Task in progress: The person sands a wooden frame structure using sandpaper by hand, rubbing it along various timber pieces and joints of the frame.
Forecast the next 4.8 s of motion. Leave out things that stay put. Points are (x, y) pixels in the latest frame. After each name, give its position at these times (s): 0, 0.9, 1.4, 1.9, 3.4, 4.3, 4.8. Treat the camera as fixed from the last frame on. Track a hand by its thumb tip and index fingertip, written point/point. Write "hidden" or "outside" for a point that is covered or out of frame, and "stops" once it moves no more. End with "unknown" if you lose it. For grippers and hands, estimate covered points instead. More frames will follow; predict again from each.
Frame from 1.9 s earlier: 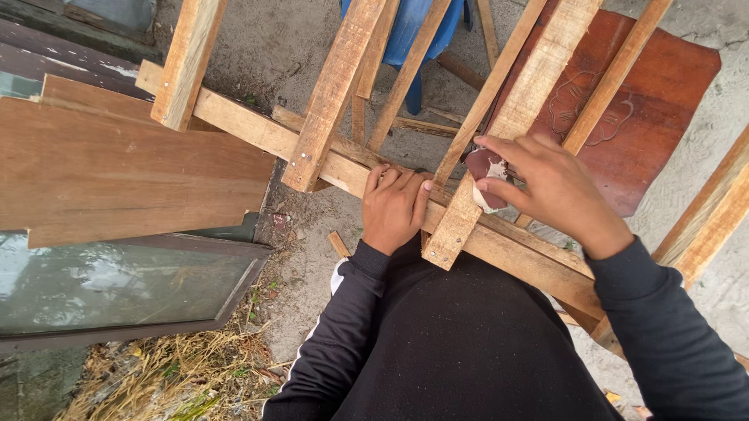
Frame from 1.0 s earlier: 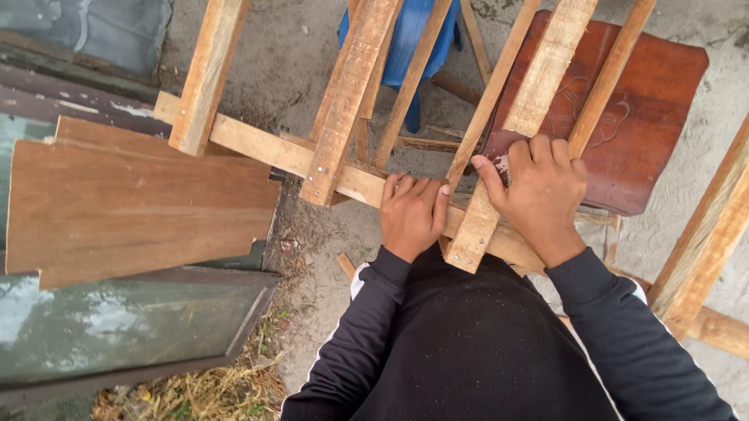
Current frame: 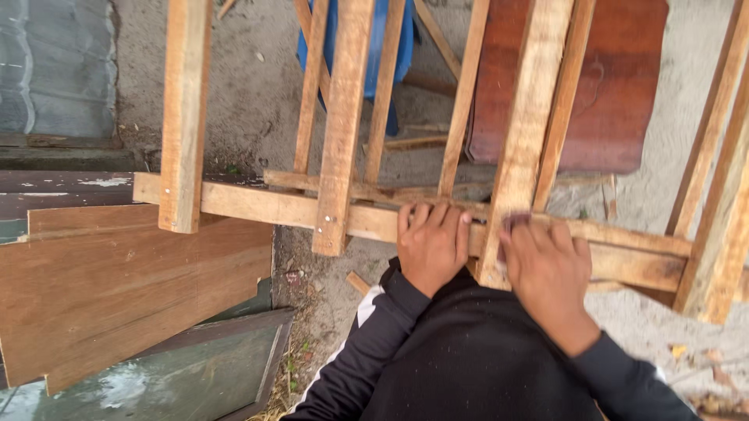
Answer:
folded reddish-brown sandpaper: (514, 226) (495, 232) (511, 222) (539, 167) (511, 212) (489, 146) (490, 172)
left hand: (467, 210)/(462, 213) (465, 208)/(459, 211) (469, 211)/(464, 209) (534, 224)/(513, 180) (475, 229)/(478, 196) (426, 193)/(424, 183) (427, 193)/(425, 183)
right hand: (507, 229)/(517, 229) (484, 238)/(502, 246) (497, 229)/(513, 234) (539, 166)/(532, 181) (514, 228)/(520, 224) (482, 185)/(497, 138) (480, 197)/(494, 170)

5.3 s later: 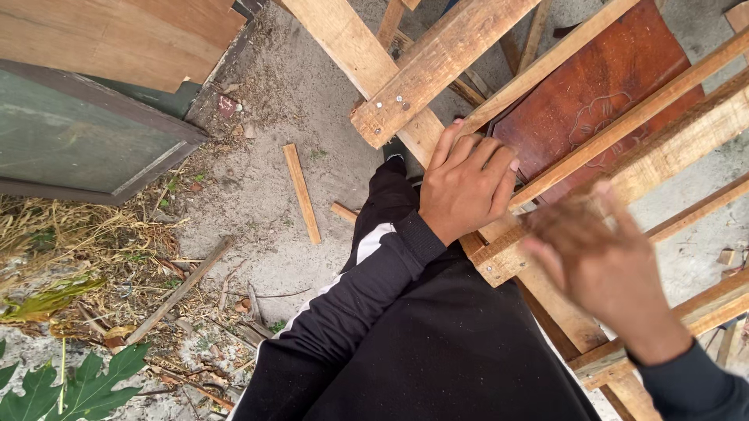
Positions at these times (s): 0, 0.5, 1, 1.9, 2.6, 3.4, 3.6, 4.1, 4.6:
folded reddish-brown sandpaper: (541, 218) (564, 196) (546, 218) (545, 204) hidden hidden hidden (547, 206) hidden
right hand: (529, 233)/(546, 226) (544, 218)/(562, 214) (545, 242)/(530, 211) (543, 226)/(552, 213) (523, 240)/(529, 237) (499, 264)/(488, 261) (557, 217)/(557, 210) (556, 231)/(550, 230) (603, 187)/(593, 176)

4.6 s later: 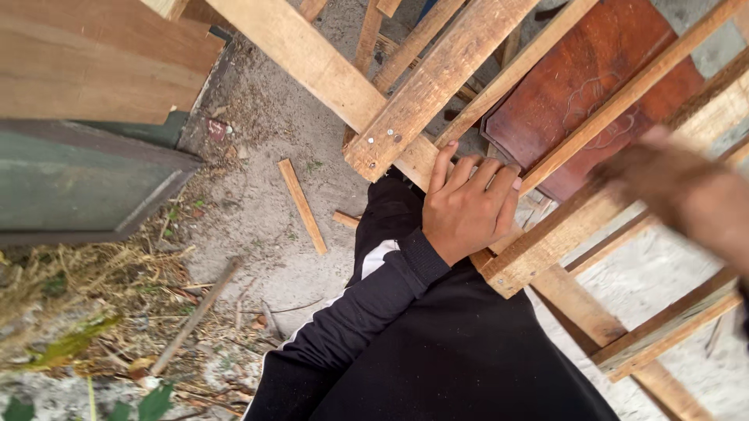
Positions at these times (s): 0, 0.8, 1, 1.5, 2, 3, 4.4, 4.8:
folded reddish-brown sandpaper: hidden hidden hidden (624, 151) hidden hidden (683, 161) (669, 146)
left hand: (513, 179)/(514, 168) (527, 197)/(536, 181) (525, 190)/(532, 179) (564, 260)/(552, 210) (572, 269)/(551, 205) (597, 234)/(595, 185) (565, 210)/(562, 197) (550, 201)/(550, 192)
right hand: (604, 188)/(593, 176) (590, 200)/(573, 196) (543, 250)/(526, 242) (620, 171)/(599, 171) (632, 164)/(613, 155) (640, 171)/(643, 176) (639, 162)/(640, 178) (664, 148)/(654, 161)

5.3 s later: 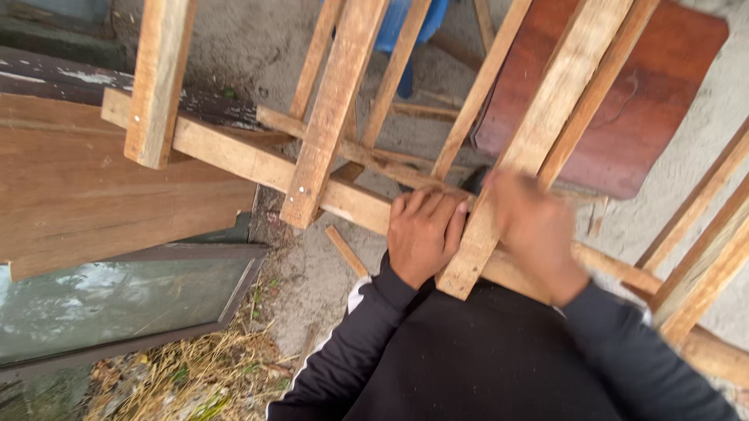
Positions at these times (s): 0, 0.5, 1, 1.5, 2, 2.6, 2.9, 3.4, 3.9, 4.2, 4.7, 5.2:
folded reddish-brown sandpaper: (526, 162) (505, 205) (502, 168) hidden hidden (548, 172) (560, 165) (583, 126) (614, 69) (594, 96) (612, 79) (623, 52)
left hand: (463, 204)/(462, 198) (465, 213)/(466, 208) (463, 219)/(466, 212) (464, 218)/(472, 208) (484, 236)/(479, 195) (509, 218)/(500, 166) (538, 209)/(530, 155) (542, 190)/(535, 140) (560, 164)/(556, 110) (558, 162)/(558, 108) stops
right hand: (497, 184)/(503, 195) (475, 205)/(486, 216) (501, 172)/(506, 183) (515, 150)/(522, 161) (549, 141)/(544, 152) (534, 173)/(533, 174) (560, 155)/(547, 159) (584, 117)/(563, 128) (622, 61)/(597, 73) (596, 83)/(578, 93) (614, 67)/(582, 83) (622, 53)/(596, 58)

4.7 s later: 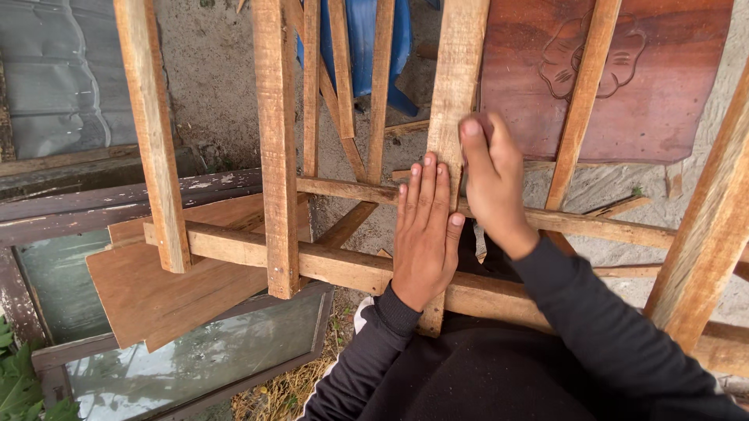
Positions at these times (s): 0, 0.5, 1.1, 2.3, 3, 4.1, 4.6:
folded reddish-brown sandpaper: (479, 127) (482, 100) (490, 76) (478, 165) (450, 75) (421, 87) (428, 123)
left hand: (456, 213)/(440, 165) (453, 209)/(439, 162) (447, 208)/(439, 162) (443, 232)/(423, 186) (434, 260)/(402, 212) (392, 244)/(391, 230) (392, 247)/(390, 232)
right hand: (468, 122)/(460, 134) (474, 106)/(466, 108) (488, 68)/(477, 81) (472, 164)/(459, 160) (437, 86)/(452, 91) (418, 104)/(430, 85) (431, 139)/(438, 140)

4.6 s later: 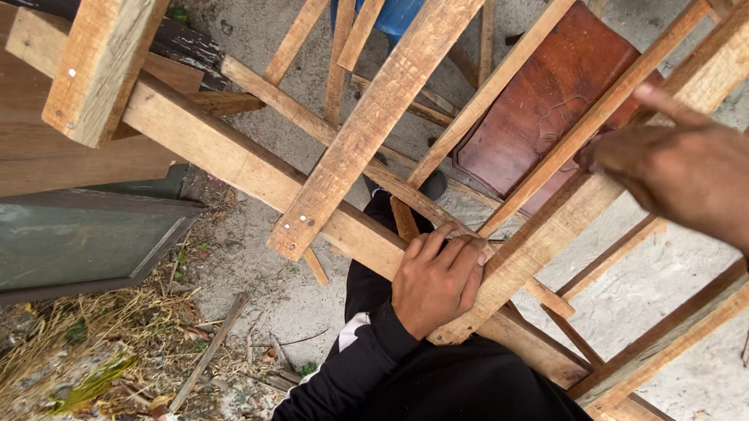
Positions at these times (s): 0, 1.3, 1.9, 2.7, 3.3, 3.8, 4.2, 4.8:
folded reddish-brown sandpaper: (592, 154) hidden hidden (576, 166) (510, 253) (627, 178) (696, 127) (672, 168)
left hand: (478, 259)/(479, 240) (481, 254)/(479, 240) (483, 261)/(481, 243) (490, 279)/(488, 263) (488, 284)/(489, 276) (534, 300)/(549, 249) (573, 272)/(591, 217) (621, 225)/(637, 168)
right hand: (590, 174)/(583, 174) (546, 234)/(531, 217) (602, 185)/(558, 185) (586, 189)/(577, 174) (521, 286)/(502, 267) (621, 185)/(614, 189) (706, 122)/(700, 127) (696, 167)/(680, 162)

